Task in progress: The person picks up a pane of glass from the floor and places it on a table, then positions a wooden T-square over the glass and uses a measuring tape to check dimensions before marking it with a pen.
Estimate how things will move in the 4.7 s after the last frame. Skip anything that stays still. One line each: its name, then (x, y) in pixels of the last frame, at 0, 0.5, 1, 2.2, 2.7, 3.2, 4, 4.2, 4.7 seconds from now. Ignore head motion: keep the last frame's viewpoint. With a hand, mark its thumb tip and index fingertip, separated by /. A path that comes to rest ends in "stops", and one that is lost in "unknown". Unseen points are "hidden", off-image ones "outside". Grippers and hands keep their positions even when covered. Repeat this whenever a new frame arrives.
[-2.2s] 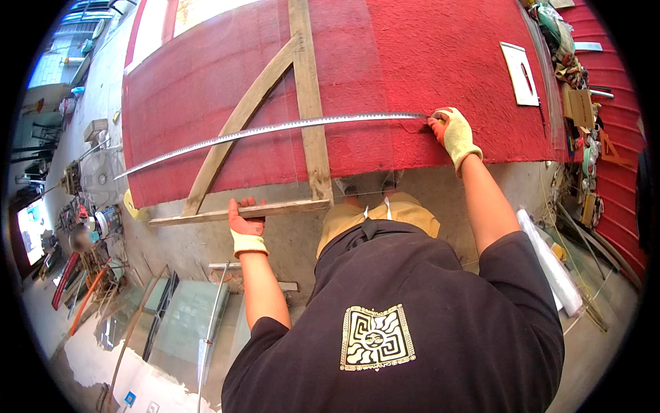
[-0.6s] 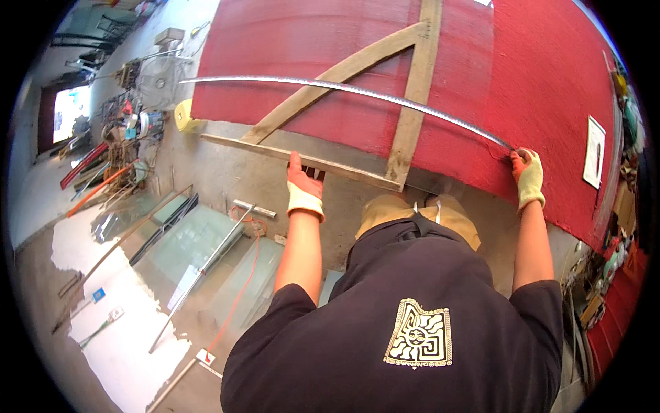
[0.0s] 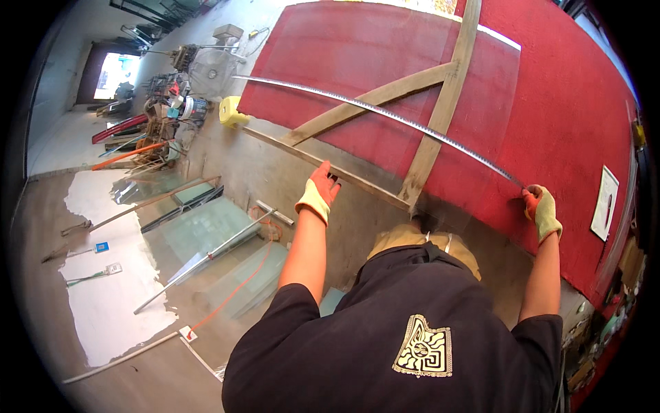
yellow tape measure: (530, 196) (507, 183) (503, 146) (514, 135) (521, 140) stops
left hand: (326, 162)/(328, 162) (329, 162)/(329, 166) (328, 169)/(332, 171) (323, 169)/(332, 175) (323, 160)/(327, 165) stops
right hand: (524, 191)/(526, 192) (497, 169)/(496, 173) (492, 131)/(492, 139) (508, 127)/(514, 132) (517, 132)/(522, 138) stops

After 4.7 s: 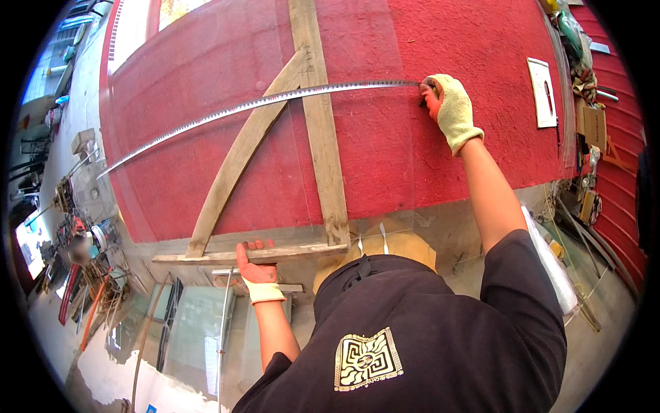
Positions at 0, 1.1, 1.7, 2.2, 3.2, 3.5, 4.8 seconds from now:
yellow tape measure: (428, 90) (428, 88) (428, 88) (427, 88) (428, 87) (428, 87) (467, 116)
left hand: (238, 245)/(244, 244) (236, 246)/(244, 242) (236, 249)/(251, 246) (235, 251)/(251, 248) (256, 256)/(268, 258) (218, 260)/(211, 254) (274, 161)/(268, 144)
right hand: (424, 87)/(428, 84) (423, 85)/(428, 81) (422, 84)/(427, 81) (422, 85)/(427, 81) (421, 85)/(427, 80) (421, 84)/(426, 81) (445, 108)/(443, 111)

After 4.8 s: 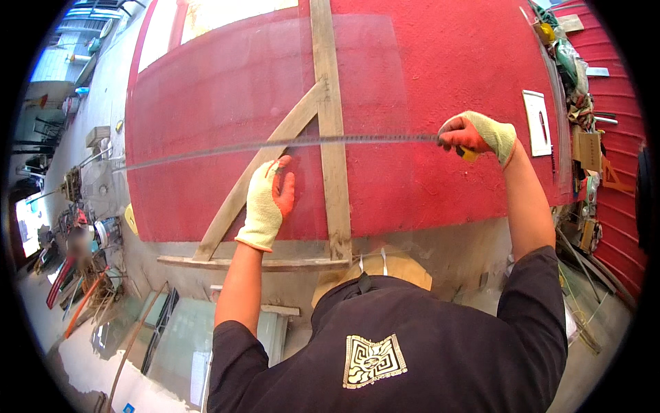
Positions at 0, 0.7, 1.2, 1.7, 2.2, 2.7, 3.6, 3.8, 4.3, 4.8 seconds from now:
yellow tape measure: (461, 145) (457, 181) (474, 157) (480, 155) stops
purple pen-style glass cutter: (553, 163) (553, 163) (553, 163) (554, 153) (543, 170) (490, 167) (375, 64) (360, 26) (346, 20) (348, 9)
left hand: (289, 177)/(286, 161) (300, 126)/(306, 108) (298, 111)/(291, 91) (251, 163)/(246, 150) (292, 141)/(290, 123) (305, 132)/(310, 113) (306, 133)/(313, 115) stops
right hand: (442, 138)/(441, 141) (448, 160)/(434, 162) (467, 144)/(471, 141) (554, 165)/(556, 162) (545, 166)/(540, 169) (512, 149)/(486, 152) (376, 56)/(365, 58) (353, 22)/(349, 25) (339, 17)/(340, 16) (342, 8)/(343, 12)

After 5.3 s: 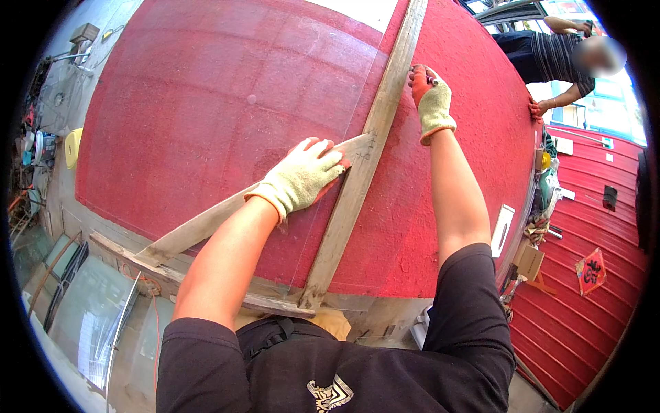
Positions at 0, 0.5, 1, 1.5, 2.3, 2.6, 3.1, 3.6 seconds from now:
wooden T-square: (368, 152) (368, 152) (368, 152) (368, 152) (368, 152) (368, 152) (362, 165) (364, 165)
purple pen-style glass cutter: (424, 76) (424, 76) (421, 82) (390, 178) (288, 340) (324, 316) (323, 288) (326, 293)
left hand: (332, 180)/(348, 162) (332, 180)/(349, 163) (331, 178)/(347, 163) (330, 174)/(345, 161) (333, 160)/(347, 150) (330, 156)/(345, 146) (259, 193)/(261, 173) (230, 217)/(231, 200)
right hand: (417, 68)/(413, 69) (417, 68)/(414, 69) (412, 73)/(408, 75) (385, 169)/(384, 169) (287, 341)/(285, 337) (319, 310)/(307, 306) (320, 282)/(311, 281) (321, 287)/(309, 283)

